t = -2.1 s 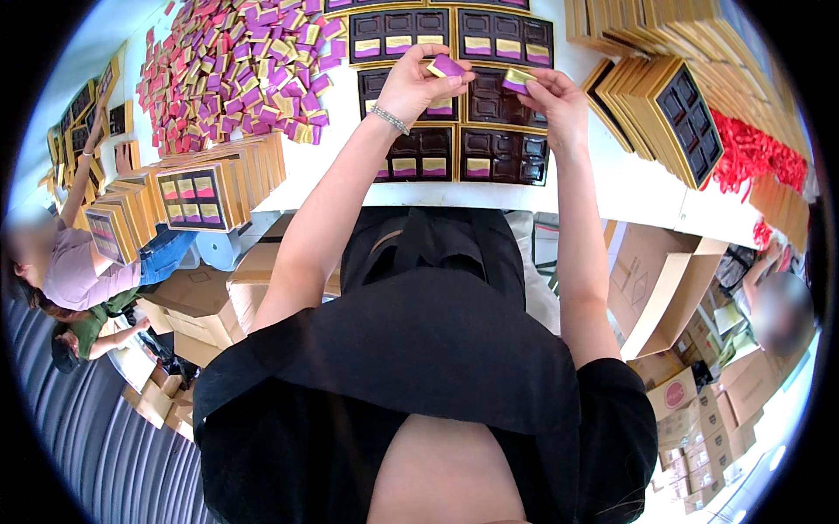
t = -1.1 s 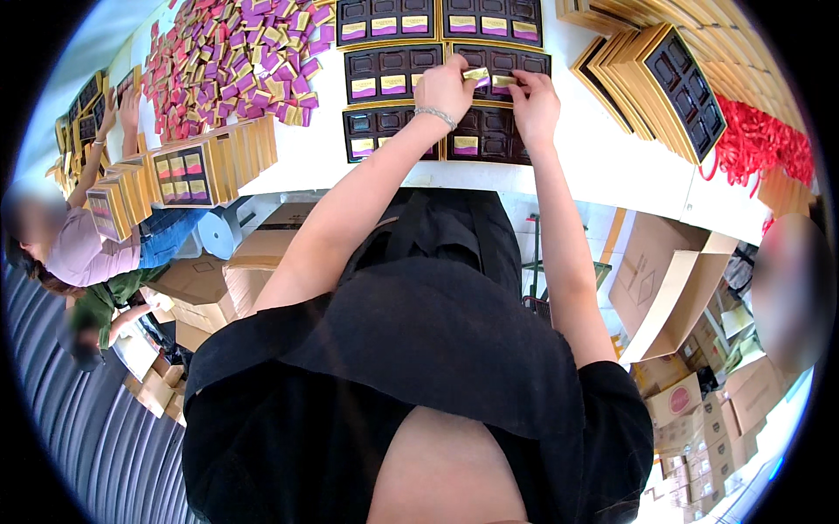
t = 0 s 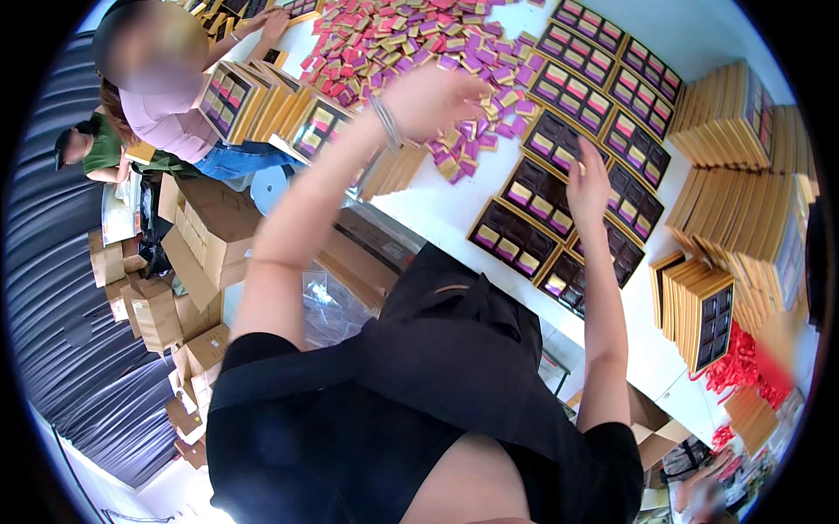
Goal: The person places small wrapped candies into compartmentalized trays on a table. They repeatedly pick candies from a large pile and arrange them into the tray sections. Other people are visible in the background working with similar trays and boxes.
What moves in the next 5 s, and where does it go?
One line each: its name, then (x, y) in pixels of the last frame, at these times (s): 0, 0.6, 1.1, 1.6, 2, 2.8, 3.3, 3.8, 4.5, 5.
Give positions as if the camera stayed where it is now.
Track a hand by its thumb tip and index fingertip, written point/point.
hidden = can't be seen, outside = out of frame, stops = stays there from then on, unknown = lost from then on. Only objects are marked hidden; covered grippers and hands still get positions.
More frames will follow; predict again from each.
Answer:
purple and gold wrapped candy: hidden hidden (482, 29) (568, 271) (569, 295) stops
purple and gold wrapped candy: hidden hidden (524, 56) (589, 317) (585, 304) hidden hidden (587, 308) stops
purple and gold wrapped candy: hidden hidden hidden hidden hidden hidden hidden (602, 278) (619, 270) (619, 270)
left hand: (481, 111)/(488, 89) (446, 39)/(452, 22) (481, 37)/(481, 27) (560, 266)/(562, 260) (561, 291)/(563, 286) (556, 301)/(577, 296) (511, 103)/(508, 85) (596, 278)/(590, 273) (579, 270)/(596, 245) (570, 282)/(591, 243)
right hand: (574, 161)/(582, 141) (470, 49)/(480, 39) (516, 59)/(517, 57) (586, 322)/(592, 316) (581, 313)/(591, 302) (561, 316)/(589, 302) (569, 299)/(597, 284) (607, 278)/(611, 272) (598, 276)/(613, 263) (598, 279)/(619, 265)

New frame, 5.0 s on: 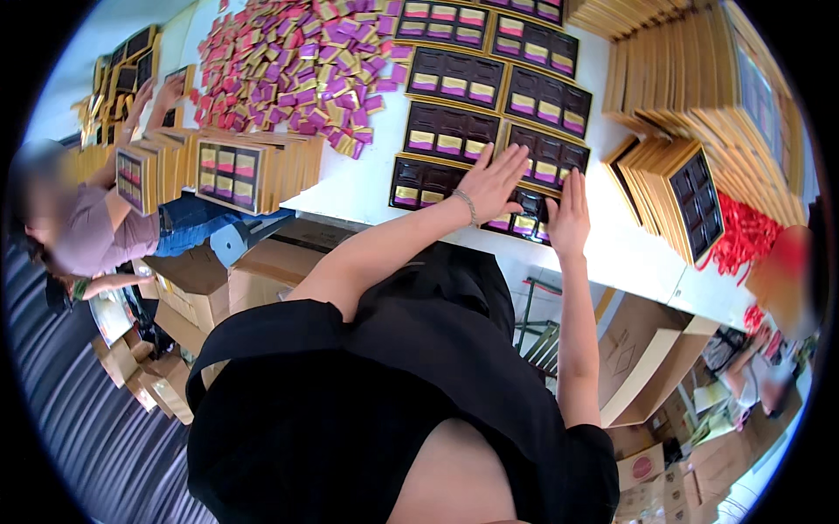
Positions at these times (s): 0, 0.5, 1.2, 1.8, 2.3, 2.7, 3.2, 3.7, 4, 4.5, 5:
pink and gold wrapped candy: hidden hidden outside (530, 28) hidden hidden hidden hidden (538, 34) stops
pink and gold wrapped candy: hidden hidden (347, 10) (569, 54) hidden hidden hidden hidden (562, 41) stops
left hand: (519, 210)/(526, 161) (372, 44)/(367, 30) (338, 18)/(338, 4) (529, 37)/(529, 28) (543, 75)/(546, 43) (542, 74)/(550, 45) (531, 77)/(540, 44) (537, 81)/(542, 43) (448, 7)/outside (340, 14)/outside outside
right hand: (551, 197)/(568, 175) (500, 60)/(500, 40) (348, 14)/outside (578, 52)/(585, 56) (548, 68)/(564, 52) (547, 66)/(560, 44) (537, 67)/(560, 46) (550, 73)/(569, 54) (558, 49)/(572, 32) outside outside

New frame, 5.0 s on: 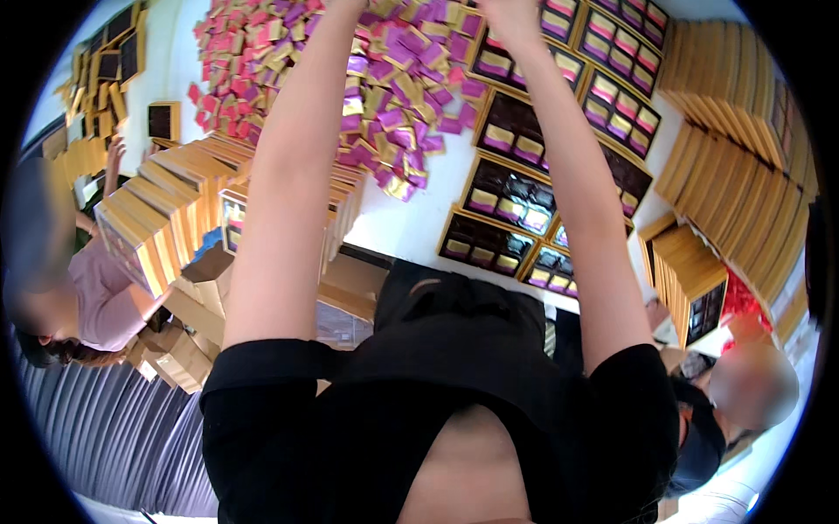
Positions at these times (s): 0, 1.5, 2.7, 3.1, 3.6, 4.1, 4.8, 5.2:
pink and gold wrapped candy: hidden (525, 102) hidden (536, 123) stops
pink and gold wrapped candy: hidden (482, 87) (504, 101) (560, 130) hidden hidden hidden (562, 135)
pink and gold wrapped candy: hidden (472, 101) (486, 120) hidden hidden hidden hidden (508, 111)
pink and gold wrapped candy: hidden hidden hidden hidden hidden hidden (400, 12) (577, 110)
left hand: outside (470, 88)/(476, 87) (485, 102)/(485, 99) (515, 154)/(516, 113) (524, 168)/(533, 120) (537, 177)/(546, 125) (386, 70)/(380, 54) (370, 40)/(359, 36)
right hand: outside (522, 108)/(523, 98) (514, 119)/(519, 102) (555, 129)/(555, 118) (548, 156)/(565, 128) (546, 163)/(565, 133) (409, 14)/(410, 9) (595, 120)/(590, 112)

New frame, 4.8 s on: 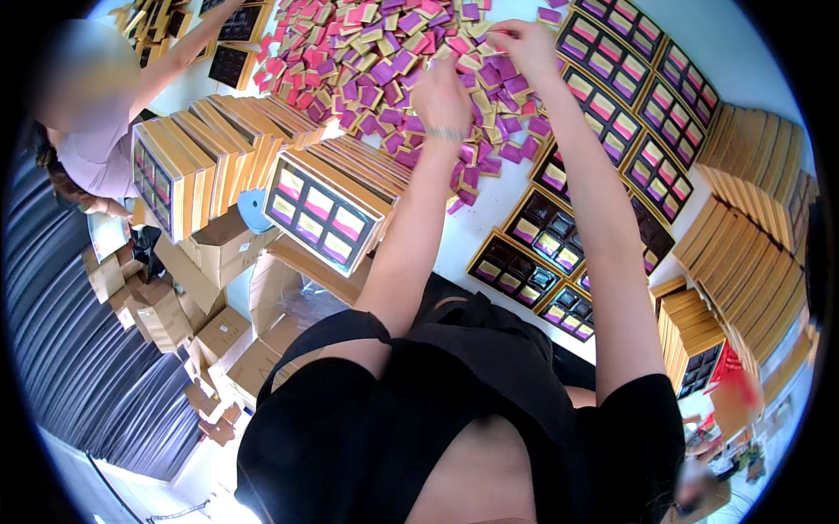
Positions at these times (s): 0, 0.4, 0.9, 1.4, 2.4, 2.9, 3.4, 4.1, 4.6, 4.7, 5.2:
pink and gold wrapped candy: hidden (445, 43) (632, 205) hidden hidden hidden hidden (635, 208) stops
pink and gold wrapped candy: (481, 33) (626, 164) (644, 219) hidden hidden hidden hidden (650, 223) stops
pink and gold wrapped candy: hidden hidden hidden hidden hidden (481, 15) (654, 144) (655, 228) (662, 239) stops
pink and gold wrapped candy: hidden hidden hidden hidden hidden hidden (543, 64) (606, 247) (600, 258) (602, 254) hidden
pink and gold wrapped candy: hidden hidden hidden hidden hidden hidden hidden (587, 256) (569, 230) (566, 223) (581, 229)
left hand: (457, 84)/(455, 68) (445, 51)/(434, 45) (631, 203)/(635, 197) (609, 234)/(631, 209) (439, 7)/outside (454, 3)/(449, 1) (530, 64)/(534, 62) (599, 245)/(601, 229) (568, 235)/(576, 213) (567, 231)/(575, 209) (557, 225)/(564, 214)
right hand: (491, 37)/(491, 32) (638, 174)/(634, 165) (642, 228)/(651, 221) (624, 234)/(642, 220) (482, 9)/outside (496, 23)/(489, 11) (646, 150)/(659, 137) (650, 244)/(659, 228) (608, 256)/(610, 250) (608, 251)/(609, 245) (584, 235)/(586, 228)

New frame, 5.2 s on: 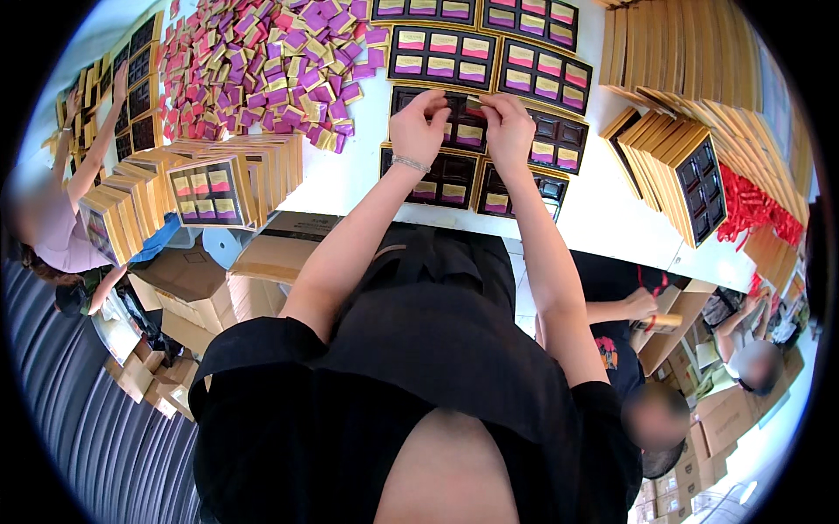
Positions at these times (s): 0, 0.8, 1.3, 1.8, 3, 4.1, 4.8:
pink and gold wrapped candy: hidden hidden hidden (280, 12) (403, 94) (392, 100) (416, 99)
pink and gold wrapped candy: hidden hidden hidden (313, 2) (442, 106) (414, 103) (434, 107)
left hand: (446, 111)/(448, 98) (477, 147)/(474, 105) (266, 36)/(268, 23) (281, 4)/(284, 1) (409, 93)/(401, 82) (404, 102)/(402, 92) (419, 101)/(416, 85)
right hand: (483, 109)/(481, 101) (497, 140)/(521, 107) (297, 18)/(298, 11) outside (455, 98)/(453, 91) (421, 103)/(427, 92) (451, 127)/(447, 101)

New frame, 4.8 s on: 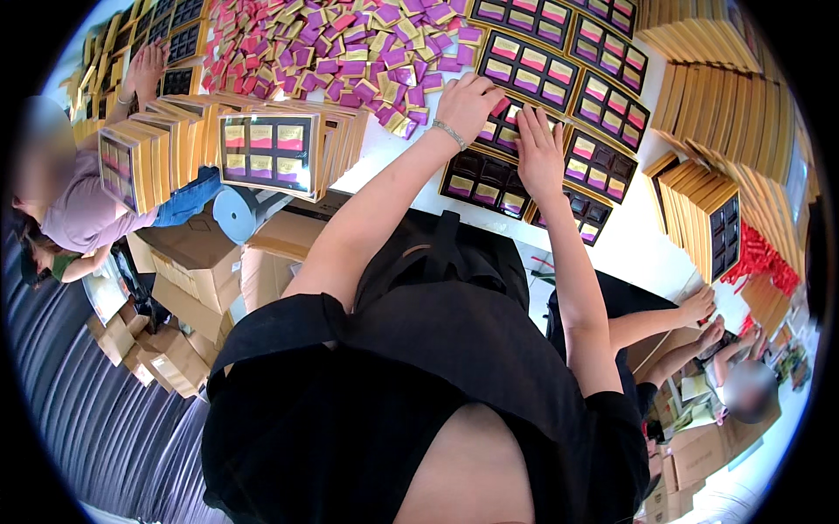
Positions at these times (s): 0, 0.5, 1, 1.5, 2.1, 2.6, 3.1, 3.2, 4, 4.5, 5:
pink and gold wrapped candy: hidden hidden hidden hidden (406, 123) (417, 141) (459, 162) stops
pink and gold wrapped candy: hidden hidden hidden hidden (392, 70) (458, 95) (509, 167) (509, 170) (492, 170) hidden hidden
left hand: (496, 107)/(497, 91) (499, 111)/(511, 103) (492, 137)/(491, 99) (437, 123)/(418, 92) (417, 133)/(392, 114) (414, 138)/(420, 129) (455, 155)/(463, 136) (464, 154)/(474, 137) (477, 208)/(479, 163) (427, 165)/(417, 123) outside
right hand: (519, 139)/(522, 113) (517, 144)/(523, 114) (510, 148)/(526, 116) (461, 111)/(453, 94) (396, 85)/(377, 73) (460, 97)/(464, 94) (516, 172)/(516, 166) (515, 177)/(514, 171) (482, 202)/(498, 168) (359, 32)/(348, 17) (418, 54)/(419, 43)

